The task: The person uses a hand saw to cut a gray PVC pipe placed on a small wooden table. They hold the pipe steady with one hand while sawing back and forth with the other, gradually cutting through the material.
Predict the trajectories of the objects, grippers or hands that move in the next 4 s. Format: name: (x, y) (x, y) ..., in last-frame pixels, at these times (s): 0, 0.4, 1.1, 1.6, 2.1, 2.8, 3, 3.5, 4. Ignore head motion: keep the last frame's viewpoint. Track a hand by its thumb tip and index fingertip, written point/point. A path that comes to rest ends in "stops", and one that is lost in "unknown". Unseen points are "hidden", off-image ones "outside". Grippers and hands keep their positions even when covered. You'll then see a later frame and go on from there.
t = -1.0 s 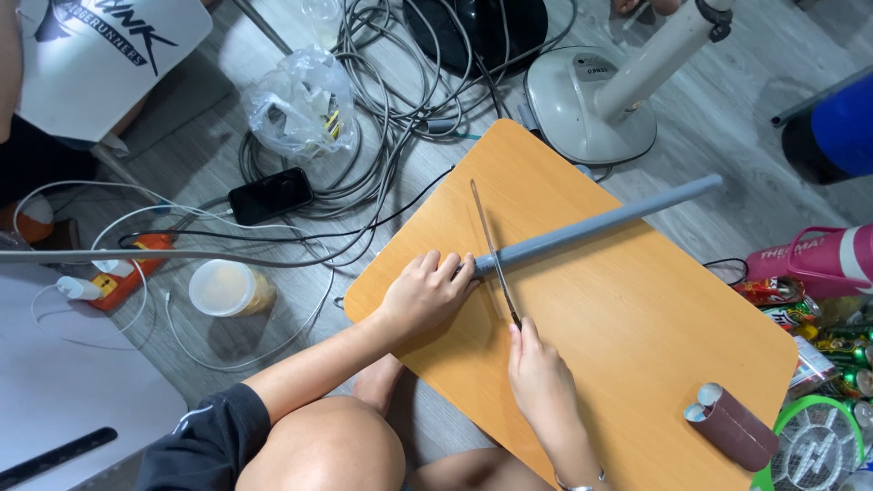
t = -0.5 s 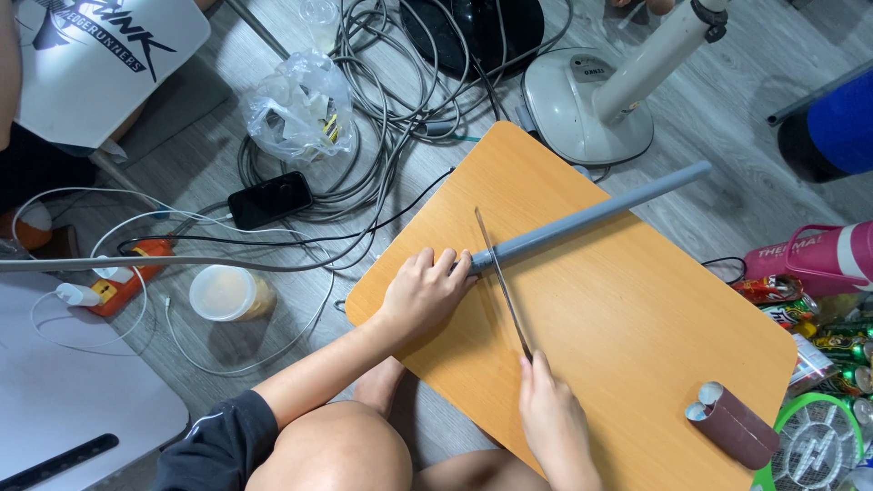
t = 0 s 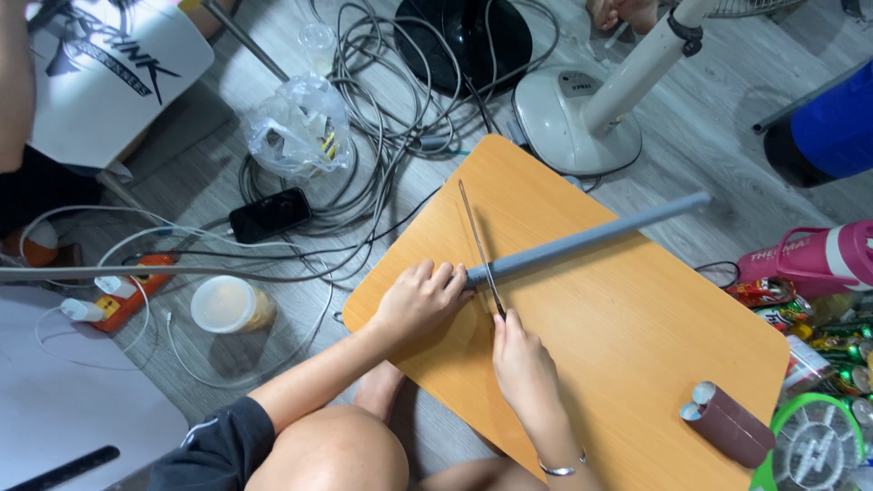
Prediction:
thin hand saw with black handle: (482, 255) (502, 321) (495, 311) (482, 267) (485, 271) (483, 270) (486, 281) (482, 265) (496, 303)
right hand: (497, 326)/(504, 340) (519, 399)/(530, 405) (513, 391)/(523, 382) (500, 339)/(507, 344) (504, 342)/(510, 354) (499, 346)/(507, 357) (500, 357)/(509, 367) (500, 337)/(506, 353) (510, 377)/(516, 388)

